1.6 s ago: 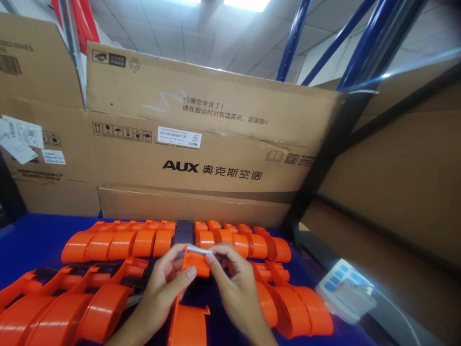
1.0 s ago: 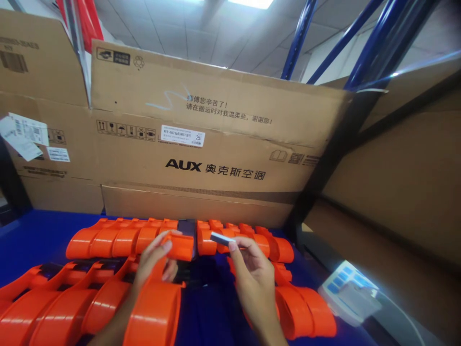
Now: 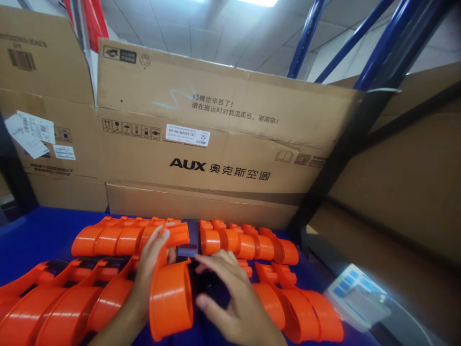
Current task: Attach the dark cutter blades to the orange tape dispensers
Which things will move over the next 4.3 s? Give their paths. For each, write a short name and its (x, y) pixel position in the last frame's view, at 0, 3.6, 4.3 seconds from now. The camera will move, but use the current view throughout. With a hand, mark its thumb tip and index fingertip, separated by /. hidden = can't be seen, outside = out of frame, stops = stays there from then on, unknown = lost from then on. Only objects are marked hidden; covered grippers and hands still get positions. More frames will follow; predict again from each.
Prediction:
orange tape dispenser: (171, 284) (114, 301) (114, 301)
orange tape dispenser: hidden (67, 287) (205, 283)
dark cutter plate: hidden (108, 247) (220, 233)
left hand: (167, 229)/(167, 231) (62, 309)/(104, 265) (202, 316)/(241, 333)
right hand: (197, 296)/(194, 257) (228, 261)/(213, 260) (224, 254)/(226, 227)

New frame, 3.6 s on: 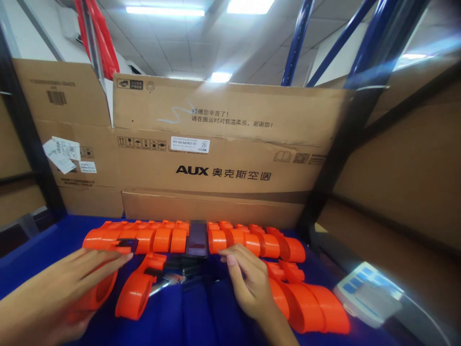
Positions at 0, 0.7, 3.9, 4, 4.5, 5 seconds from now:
orange tape dispenser: (97, 277) (211, 274) hidden hidden hidden (188, 291)
metal cutter blade: hidden (223, 224) hidden hidden hidden (197, 232)
dark cutter plate: (128, 245) (222, 231) hidden hidden hidden (198, 237)
left hand: (94, 296)/(125, 260) (209, 303)/(242, 315) unknown
right hand: (230, 255)/(217, 254) (226, 249)/(228, 225) (193, 280)/(192, 273) (193, 280)/(191, 271) (187, 275)/(176, 269) (212, 255)/(212, 235)

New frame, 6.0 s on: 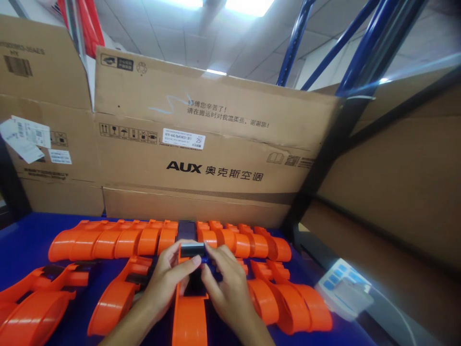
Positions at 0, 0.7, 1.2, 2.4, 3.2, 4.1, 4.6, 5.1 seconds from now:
orange tape dispenser: (189, 306) (184, 301) (186, 302) (178, 309) (181, 304) (184, 308) (173, 299) (161, 297)
metal cutter blade: (192, 244) (189, 241) (189, 240) (191, 242) (187, 238) (191, 243) (179, 234) (168, 229)
dark cutter plate: (192, 251) (189, 247) (190, 247) (190, 250) (187, 245) (193, 251) (212, 247) hidden
left hand: (200, 254)/(199, 247) (196, 245)/(195, 245) (196, 247)/(194, 244) (193, 248)/(194, 250) (191, 243)/(189, 248) (197, 249)/(196, 250) (182, 236)/(184, 248) (167, 232)/(181, 243)
right hand: (205, 262)/(201, 240) (208, 262)/(198, 243) (206, 263)/(201, 246) (218, 257)/(207, 251) (223, 252)/(214, 242) (207, 260)/(202, 246) (220, 252)/(220, 245) (208, 260)/(205, 259)

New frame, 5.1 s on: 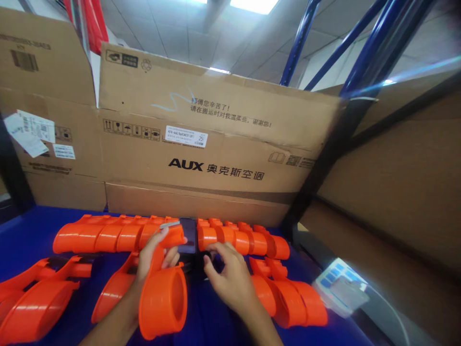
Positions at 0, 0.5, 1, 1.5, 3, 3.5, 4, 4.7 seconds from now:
orange tape dispenser: (163, 288) (161, 299) (167, 298) (187, 306) (153, 292) (165, 288) (179, 281) (208, 263)
metal cutter blade: (170, 224) (178, 230) (184, 232) (200, 249) (188, 260) hidden hidden hidden
left hand: (169, 227)/(182, 238) (172, 234)/(185, 237) (181, 234)/(189, 243) (203, 253)/(202, 250) (157, 224)/(172, 236) (163, 223)/(174, 232) (171, 224)/(181, 218) (214, 290)/(201, 243)
right hand: (208, 255)/(205, 254) (199, 264)/(194, 260) (202, 258)/(193, 259) (206, 251)/(202, 248) (200, 258)/(197, 264) (203, 259)/(196, 254) (191, 323)/(193, 249) (223, 291)/(220, 235)

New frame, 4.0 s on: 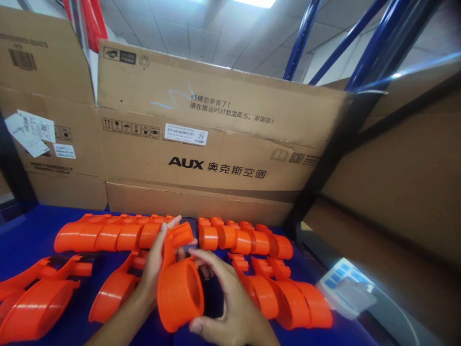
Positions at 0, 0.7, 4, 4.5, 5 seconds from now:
orange tape dispenser: (179, 281) (208, 262) (115, 294) stops
orange tape dispenser: (45, 299) (45, 299) (206, 279) (203, 285) (191, 294)
dark cutter plate: hidden hidden (208, 229) (208, 228) (198, 238)
left hand: (171, 223)/(182, 217) (215, 291)/(201, 242) (185, 301)/(222, 301) (198, 240)/(197, 219) (193, 243)/(191, 228)
right hand: (191, 325)/(193, 249) (224, 293)/(220, 235) (214, 244)/(217, 222) (215, 243)/(221, 223) (204, 253)/(198, 256)

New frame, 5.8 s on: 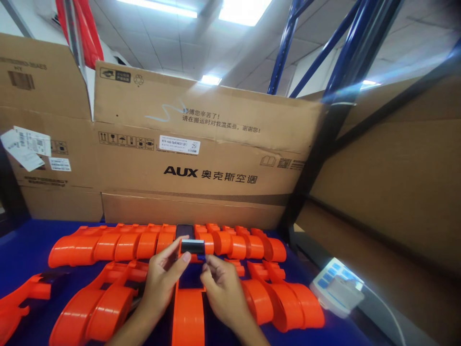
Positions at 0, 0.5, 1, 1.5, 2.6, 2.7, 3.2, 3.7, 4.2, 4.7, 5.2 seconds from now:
orange tape dispenser: (189, 303) (176, 302) (161, 300) hidden (191, 310) (190, 310) (184, 307) (185, 306) (187, 308) (189, 311) (188, 312)
dark cutter plate: (193, 247) (183, 235) (176, 236) hidden (191, 257) (189, 257) (186, 252) (187, 253) (188, 255) stops
left hand: (189, 250)/(188, 236) (176, 242)/(183, 240) (161, 242)/(172, 244) unknown
right hand: (198, 265)/(197, 272) (200, 259)/(194, 259) (215, 255)/(212, 250) (212, 285)/(205, 286) (203, 268)/(199, 254) (203, 269)/(198, 255) (201, 269)/(195, 249) (207, 268)/(196, 248) (207, 269)/(198, 253) (206, 271)/(201, 258) (208, 268)/(198, 255)

